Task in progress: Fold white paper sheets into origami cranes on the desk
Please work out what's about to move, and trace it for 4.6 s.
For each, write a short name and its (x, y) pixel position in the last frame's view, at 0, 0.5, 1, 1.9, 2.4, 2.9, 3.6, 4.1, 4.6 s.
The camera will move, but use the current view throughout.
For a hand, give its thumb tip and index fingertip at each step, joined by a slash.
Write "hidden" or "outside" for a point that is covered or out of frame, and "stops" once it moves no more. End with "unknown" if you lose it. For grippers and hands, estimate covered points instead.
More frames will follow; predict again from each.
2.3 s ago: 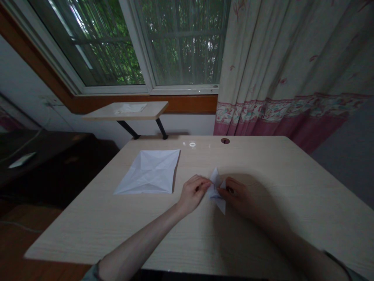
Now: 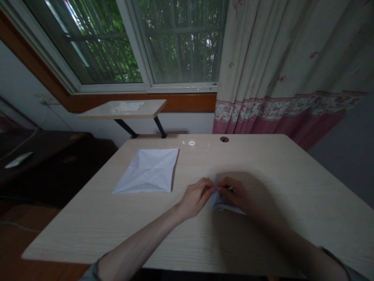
white origami crane: (219, 198) (221, 199) (220, 195) (218, 191) (219, 177) (228, 164) (261, 161) stops
left hand: (213, 188)/(213, 192) (213, 190)/(213, 195) (213, 190)/(213, 195) (218, 216)/(228, 209) (210, 185)/(213, 189) (223, 171)/(219, 165) (245, 158)/(240, 160) (248, 161)/(248, 160) (245, 154)/(246, 155)
right hand: (218, 188)/(219, 193) (219, 188)/(222, 195) (220, 187)/(220, 190) (222, 187)/(221, 188) (232, 173)/(230, 177) (239, 159)/(237, 158) (276, 156)/(278, 156) (277, 154)/(278, 155) (284, 153)/(284, 149)

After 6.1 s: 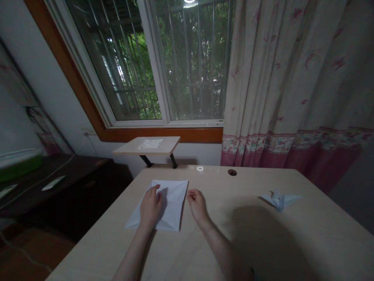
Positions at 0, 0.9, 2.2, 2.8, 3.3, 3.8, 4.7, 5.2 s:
creased white paper sheet: (164, 204) (164, 204) (189, 196) (221, 212) (223, 217) (223, 216) (223, 220) (225, 226)
left hand: (159, 193)/(160, 186) (155, 199)/(152, 191) (169, 191)/(173, 182) (201, 202)/(204, 196) (203, 205)/(201, 198) (204, 209)/(199, 192) (197, 205)/(189, 188) (191, 200)/(205, 207)

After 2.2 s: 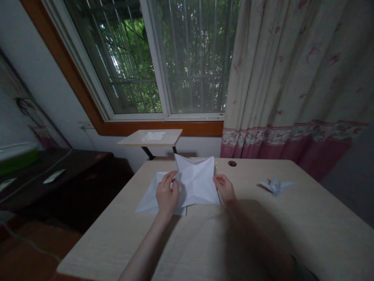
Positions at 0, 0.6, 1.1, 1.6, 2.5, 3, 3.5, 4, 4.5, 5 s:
creased white paper sheet: (196, 182) (225, 196) (226, 201) (226, 201) (228, 202) (230, 206) (229, 212) (227, 213) stops
left hand: (174, 180)/(177, 172) (204, 190)/(206, 185) (205, 193)/(203, 187) (206, 197)/(202, 181) (200, 192)/(193, 178) (195, 188)/(208, 194) (217, 202)/(220, 206) (221, 216)/(222, 205) (221, 215)/(226, 202) (223, 219)/(226, 203)
right hand: (213, 177)/(214, 180) (244, 190)/(244, 189) (244, 192)/(244, 190) (244, 196)/(243, 184) (259, 192)/(256, 177) unknown

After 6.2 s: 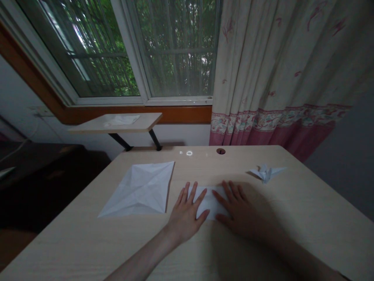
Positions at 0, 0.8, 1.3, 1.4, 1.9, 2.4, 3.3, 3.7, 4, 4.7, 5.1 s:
creased white paper sheet: (210, 202) (209, 202) (207, 202) (207, 202) (210, 202) (211, 201) (216, 211) (213, 209) (213, 204) (212, 195) (212, 197)
left hand: (207, 211)/(207, 190) (204, 204)/(197, 184) (197, 195)/(192, 181) (201, 200)/(198, 182) (209, 220)/(210, 197) (209, 213)/(210, 209) (197, 210)/(205, 204) (197, 201)/(203, 192) (203, 200)/(205, 185) (208, 207)/(208, 185) (209, 214)/(210, 191)
right hand: (218, 216)/(213, 193) (218, 214)/(214, 193) (219, 217)/(215, 192) (219, 220)/(214, 192) (221, 225)/(215, 192) (223, 217)/(214, 200) (235, 203)/(229, 197) (232, 197)/(224, 191) (223, 196)/(220, 184) (218, 200)/(220, 178) (219, 200)/(224, 180)

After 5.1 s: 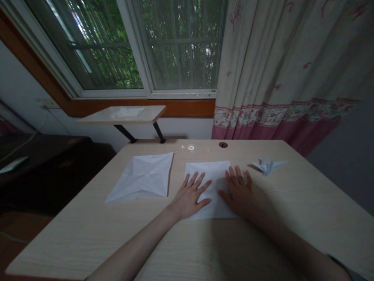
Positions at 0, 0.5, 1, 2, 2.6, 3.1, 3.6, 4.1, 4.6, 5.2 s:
creased white paper sheet: (213, 187) (213, 187) (214, 187) (214, 191) (213, 193) (210, 197) (204, 199) (196, 197) (201, 197) (207, 195)
left hand: (211, 202)/(212, 181) (210, 201)/(211, 182) (211, 202)/(211, 183) (213, 206)/(209, 181) (212, 203)/(207, 174) (211, 207)/(207, 177) (195, 177)/(194, 164) (184, 174)/(187, 162) (198, 182)/(202, 174) (205, 191)/(207, 178)
right hand: (220, 190)/(225, 172) (224, 187)/(234, 173) (228, 184)/(229, 172) (238, 183)/(225, 170) (236, 187)/(222, 172) unknown

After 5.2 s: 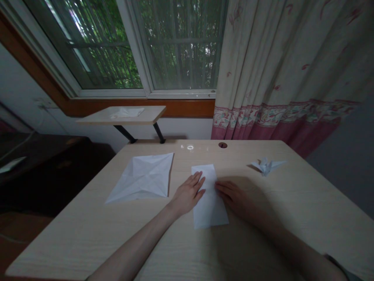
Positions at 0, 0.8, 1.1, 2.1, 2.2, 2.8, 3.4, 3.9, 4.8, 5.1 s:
creased white paper sheet: (207, 195) (208, 196) (208, 196) (210, 210) (210, 210) (209, 210) (210, 210) (211, 210) (205, 193) (205, 193)
left hand: (205, 191)/(207, 179) (205, 191)/(206, 180) (205, 191)/(206, 179) (208, 204)/(215, 190) (208, 204)/(215, 190) (207, 204)/(215, 191) (208, 204)/(216, 191) (209, 204)/(215, 190) (200, 185)/(202, 178) (199, 183)/(200, 178)
right hand: (222, 194)/(213, 188) (223, 220)/(213, 185) (225, 227)/(213, 185) (221, 201)/(230, 207) (222, 201)/(230, 206) (227, 185)/(231, 191) (231, 179)/(233, 185) (232, 179)/(231, 184) (218, 214)/(209, 202) (217, 225)/(208, 202)

